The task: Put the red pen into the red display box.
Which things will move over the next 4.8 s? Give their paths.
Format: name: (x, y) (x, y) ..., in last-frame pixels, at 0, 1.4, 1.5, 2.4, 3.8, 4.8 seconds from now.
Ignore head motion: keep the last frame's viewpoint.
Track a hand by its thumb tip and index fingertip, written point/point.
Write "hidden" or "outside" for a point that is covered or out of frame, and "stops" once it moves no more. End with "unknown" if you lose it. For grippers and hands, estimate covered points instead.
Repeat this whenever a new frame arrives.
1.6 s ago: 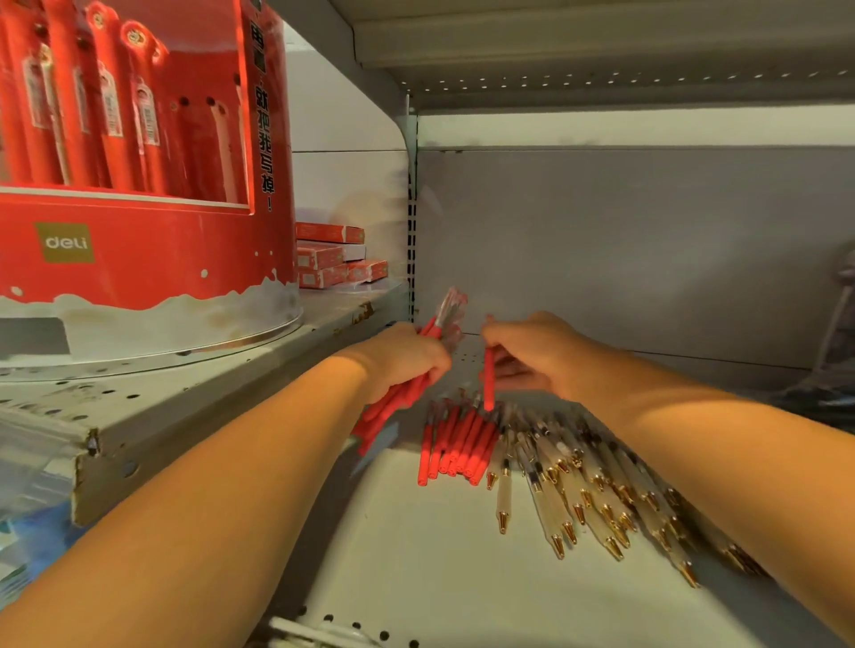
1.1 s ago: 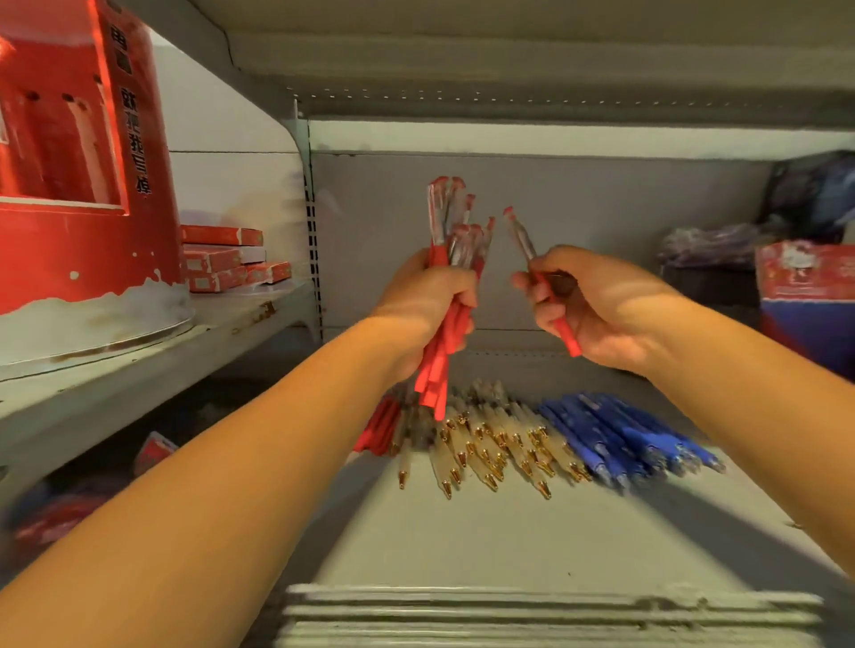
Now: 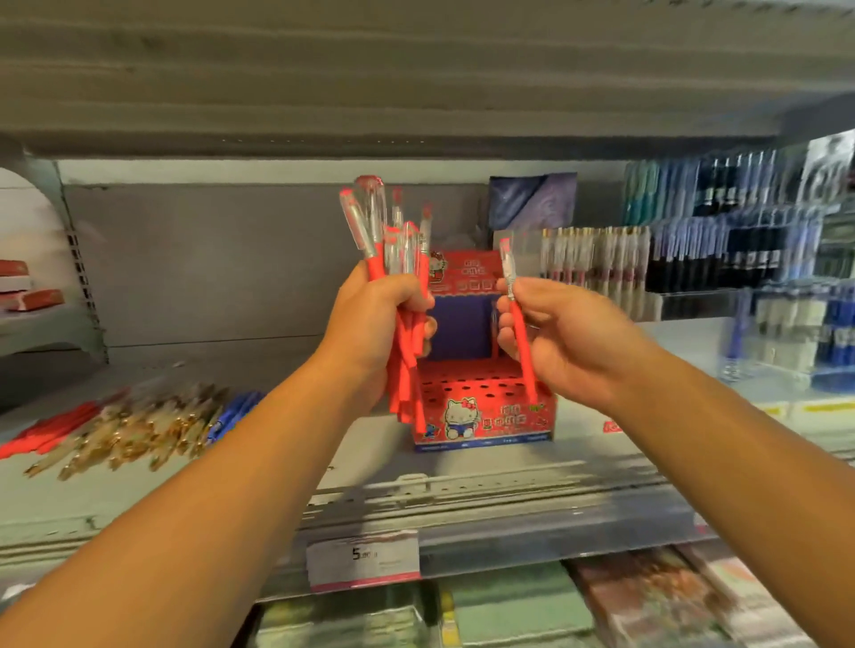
red pen: (520, 322) (420, 325) (419, 324) (413, 329) stops
red pen: hidden hidden hidden (431, 299) (431, 331) (431, 331)
red pen: hidden hidden hidden hidden (416, 295) (459, 317)
left hand: (428, 312)/(414, 285) (404, 312)/(400, 288) (409, 312)/(403, 291) (426, 322)/(421, 304) (428, 313)/(431, 303) (409, 298)/(396, 289)
right hand: (507, 288)/(497, 286) (423, 324)/(413, 286) (421, 328)/(410, 291) (437, 279)/(445, 258) (428, 289)/(426, 278) (467, 269)/(471, 265)

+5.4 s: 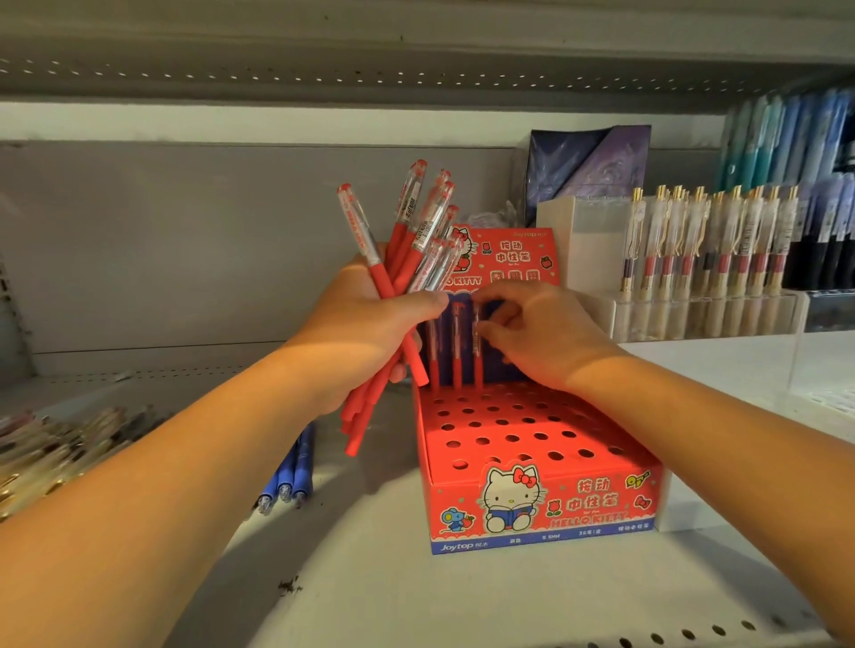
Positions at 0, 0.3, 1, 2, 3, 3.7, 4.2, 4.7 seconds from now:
bunch of red pens: (394, 301) (401, 302) (387, 306) (399, 307) (398, 313) (401, 313) (405, 308) (408, 315)
red pen: hidden hidden (504, 284) (495, 344) (492, 354) stops
red pen: hidden hidden hidden hidden (513, 294) (515, 341) (518, 352) (511, 367)
left hand: (439, 291)/(423, 284) (447, 289)/(435, 286) (429, 278)/(415, 277) (442, 285)/(433, 286) (439, 295)/(430, 296) (447, 299)/(436, 307) (451, 293)/(442, 297) (453, 288)/(451, 313)
right hand: (478, 319)/(466, 302) (472, 278)/(468, 267) (532, 228)/(526, 210) (500, 312)/(488, 305) (506, 239)/(512, 209) (508, 296)/(510, 280) (510, 288)/(503, 283) (448, 283)/(441, 290)

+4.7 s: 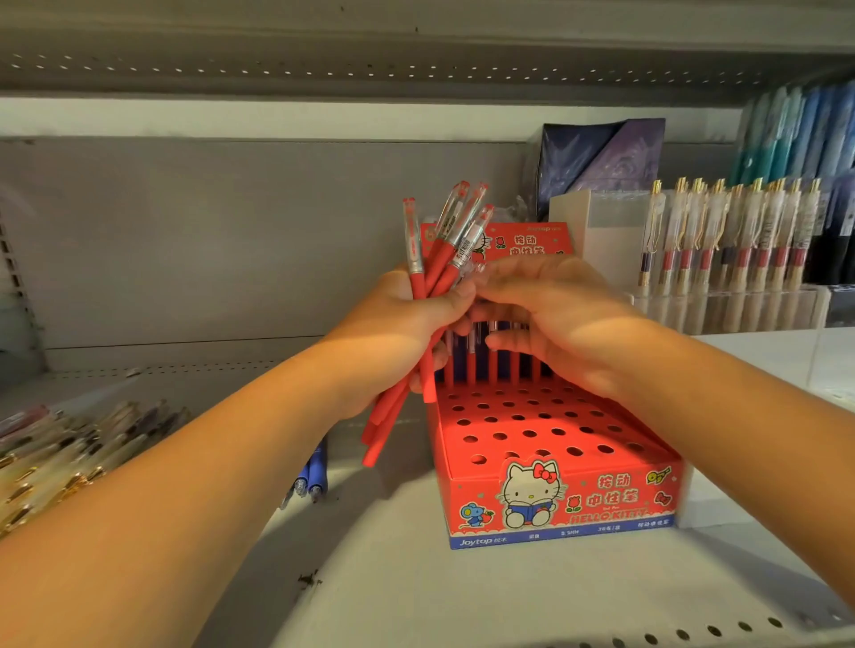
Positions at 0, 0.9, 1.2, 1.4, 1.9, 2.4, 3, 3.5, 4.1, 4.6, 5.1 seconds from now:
bunch of red pens: (425, 310) (399, 297) (402, 295) (410, 288) (416, 298) (412, 308) (409, 297) (419, 303) (420, 301) (412, 282) (400, 275)
red pen: hidden (483, 329) (471, 342) (457, 349) (456, 358) stops
red pen: hidden hidden hidden hidden hidden (480, 286) (499, 325) (477, 353) stops
red pen: hidden hidden hidden hidden hidden hidden hidden hidden hidden (437, 319) (512, 318)
left hand: (471, 282)/(468, 307) (430, 264)/(429, 272) (434, 260)/(434, 269) (446, 252)/(446, 268) (457, 262)/(460, 274) (457, 273)/(457, 294) (445, 262)/(448, 277) (460, 266)/(462, 285) (460, 271)/(462, 297) (441, 256)/(448, 268) (423, 251)/(428, 259)
right hand: (465, 278)/(458, 284) (489, 273)/(519, 257) (465, 306)/(482, 290) (471, 315)/(459, 289) (470, 290)/(457, 276) (522, 231)/(518, 226) (514, 258)/(516, 242) (475, 307)/(469, 301) (456, 300)/(459, 268) (482, 262)/(487, 247) (523, 244)/(522, 232)

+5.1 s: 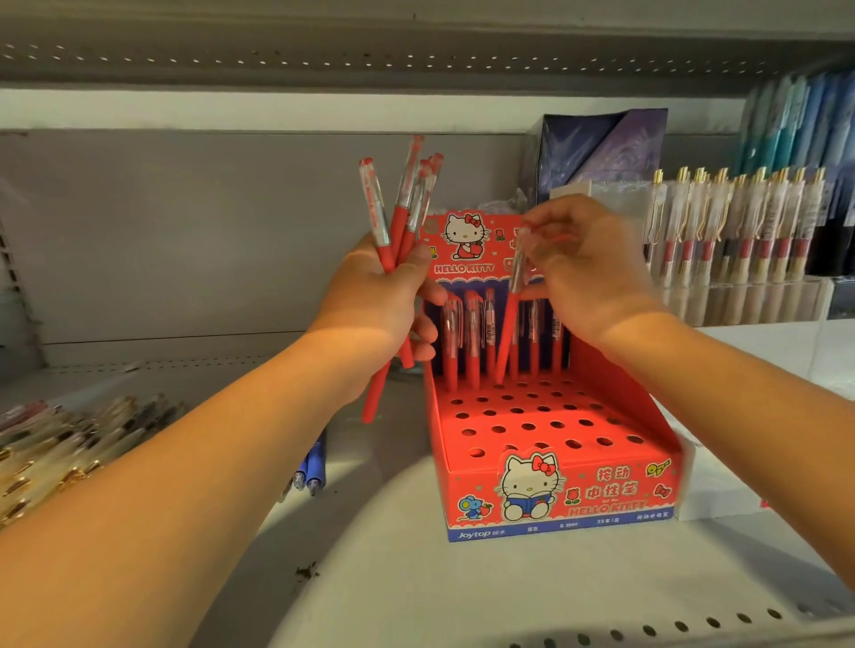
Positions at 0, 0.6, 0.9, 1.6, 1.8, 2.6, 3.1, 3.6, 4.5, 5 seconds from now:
bunch of red pens: (397, 267) (416, 267) (429, 275) (440, 282) (427, 284) (423, 277) (422, 266) (421, 263) (435, 268) (444, 263)
red pen: (510, 310) (496, 340) stops
red pen: hidden hidden hidden (496, 249) (525, 232) (524, 330) (525, 341) stops
red pen: hidden hidden hidden hidden hidden hidden hidden (454, 303) (551, 311) (549, 328)
left hand: (421, 243)/(425, 251) (446, 253)/(449, 278) (460, 262)/(465, 275) (479, 276)/(480, 295) (456, 270)/(459, 293) (458, 266)/(463, 276) (466, 253)/(470, 260) (454, 249)/(475, 268) (454, 268)/(458, 280) (464, 259)/(480, 258)
right hand: (522, 235)/(520, 223) (492, 298)/(489, 297) (493, 239)/(484, 220) (517, 218)/(523, 197) (561, 188)/(575, 170) (513, 278)/(523, 265) (517, 256)/(511, 257) (486, 240)/(494, 233) (543, 239)/(543, 228) (550, 245)/(553, 231)

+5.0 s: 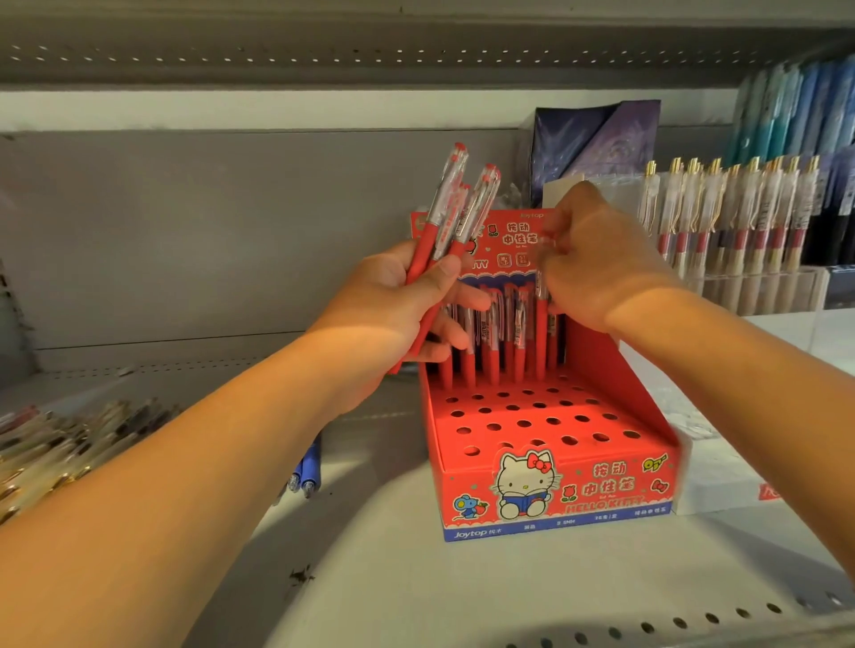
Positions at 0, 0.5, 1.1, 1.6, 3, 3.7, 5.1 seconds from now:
bunch of red pens: (436, 259) (442, 261) (425, 240) (423, 247) (454, 264) hidden hidden
red pen: hidden hidden (519, 285) (553, 309) (564, 347) stops
red pen: hidden hidden hidden hidden (468, 268) (470, 321) (449, 346)
red pen: hidden hidden hidden hidden hidden (404, 236) (499, 272)
left hand: (456, 256)/(472, 254) (465, 263)/(480, 258) (446, 249)/(468, 259) (431, 264)/(464, 270) (470, 277)/(492, 278) (400, 252)/(442, 260) (421, 275)/(414, 271)
right hand: (543, 239)/(546, 225) (526, 254)/(517, 235) (525, 211)/(525, 186) (537, 250)/(521, 231) (477, 232)/(477, 229) (488, 273)/(486, 238) (491, 210)/(539, 174)

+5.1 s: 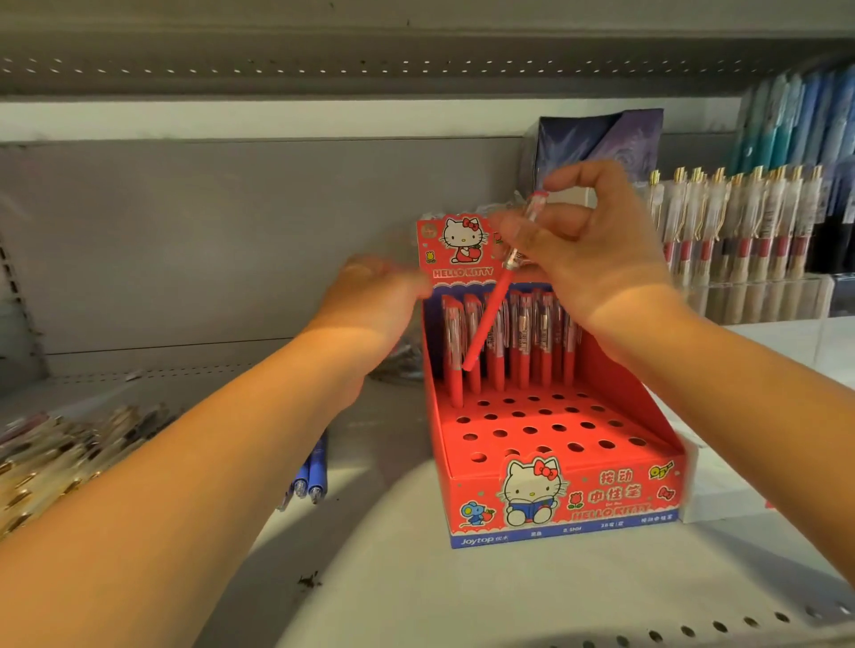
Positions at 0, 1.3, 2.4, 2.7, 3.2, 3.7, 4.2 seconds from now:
red pen: (505, 281) (480, 352) (427, 412) hidden hidden hidden hidden
left hand: (427, 282)/(421, 279) (441, 383)/(468, 370) outside outside outside outside outside
right hand: (497, 219)/(544, 184) (466, 336)/(473, 310) outside outside outside outside outside

